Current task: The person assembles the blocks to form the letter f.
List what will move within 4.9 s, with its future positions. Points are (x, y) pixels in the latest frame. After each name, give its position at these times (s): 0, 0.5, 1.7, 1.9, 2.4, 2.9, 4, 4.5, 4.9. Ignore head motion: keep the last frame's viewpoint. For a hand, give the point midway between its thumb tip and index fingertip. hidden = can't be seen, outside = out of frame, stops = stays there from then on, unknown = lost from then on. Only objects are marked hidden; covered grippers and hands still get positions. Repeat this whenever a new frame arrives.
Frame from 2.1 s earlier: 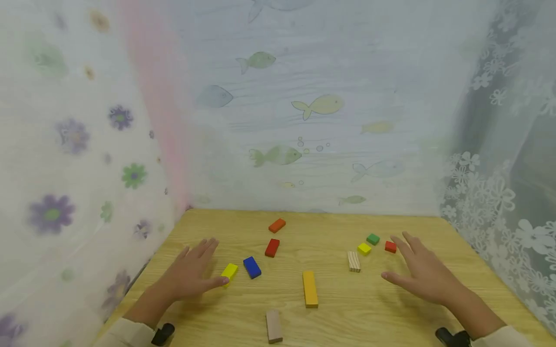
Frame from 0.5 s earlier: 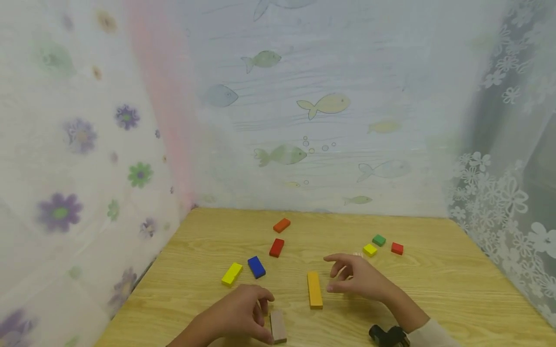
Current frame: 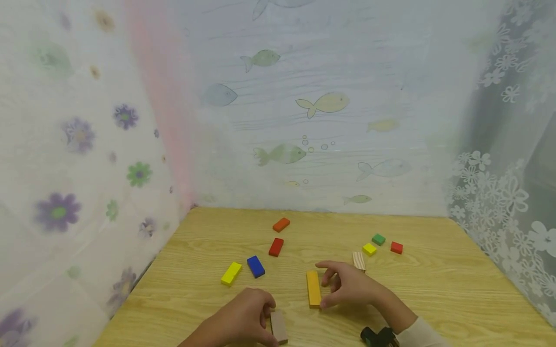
plain beige wooden block: (279, 327) (279, 327) (298, 319) (301, 318) (306, 316) stops
left hand: (276, 326) (277, 329) (294, 323) (297, 322) (302, 321) stops

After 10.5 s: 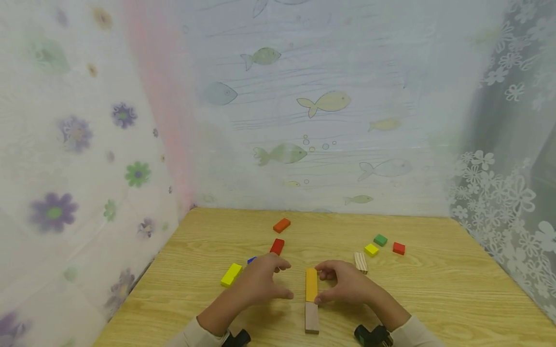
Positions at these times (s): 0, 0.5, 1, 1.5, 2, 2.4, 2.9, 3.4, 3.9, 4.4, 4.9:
blue block: (251, 260) (251, 260) (251, 260) (251, 260) (257, 267) (257, 267) (261, 262) (274, 257) (289, 257) (300, 252) (305, 252)
left hand: (290, 281) (274, 265) (263, 261) (255, 268) (253, 272) (254, 270) (259, 264) (271, 259) (286, 258) (297, 255) (302, 255)

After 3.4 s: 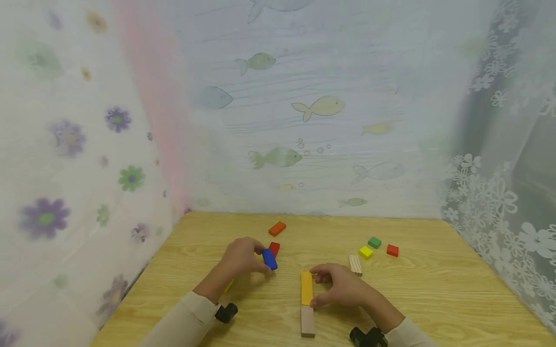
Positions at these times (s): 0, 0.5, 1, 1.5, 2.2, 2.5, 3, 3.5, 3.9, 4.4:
blue block: (269, 259) (284, 259) (295, 254) (301, 254) (305, 258) stops
left hand: (267, 262) (281, 261) (292, 258) (298, 258) stops

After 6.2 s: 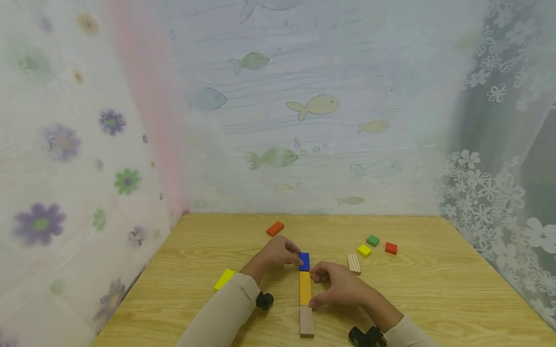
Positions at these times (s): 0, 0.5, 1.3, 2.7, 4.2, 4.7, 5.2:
left hand: (300, 259) (299, 259) (299, 260) (299, 260) (281, 241) (245, 259) (229, 276)

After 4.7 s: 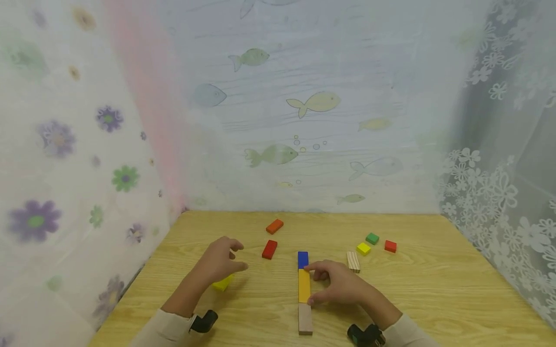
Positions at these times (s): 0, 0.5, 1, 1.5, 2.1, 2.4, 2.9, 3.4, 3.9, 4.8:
bright yellow rectangular block: (223, 283) (223, 283) (223, 283) (225, 278) (230, 274) (234, 271) (242, 266) (256, 255) (271, 233) (286, 243)
left hand: (244, 257) (228, 274) (223, 280) (222, 283) (226, 279) (229, 274) (238, 269) (251, 258) (266, 236) (279, 244)

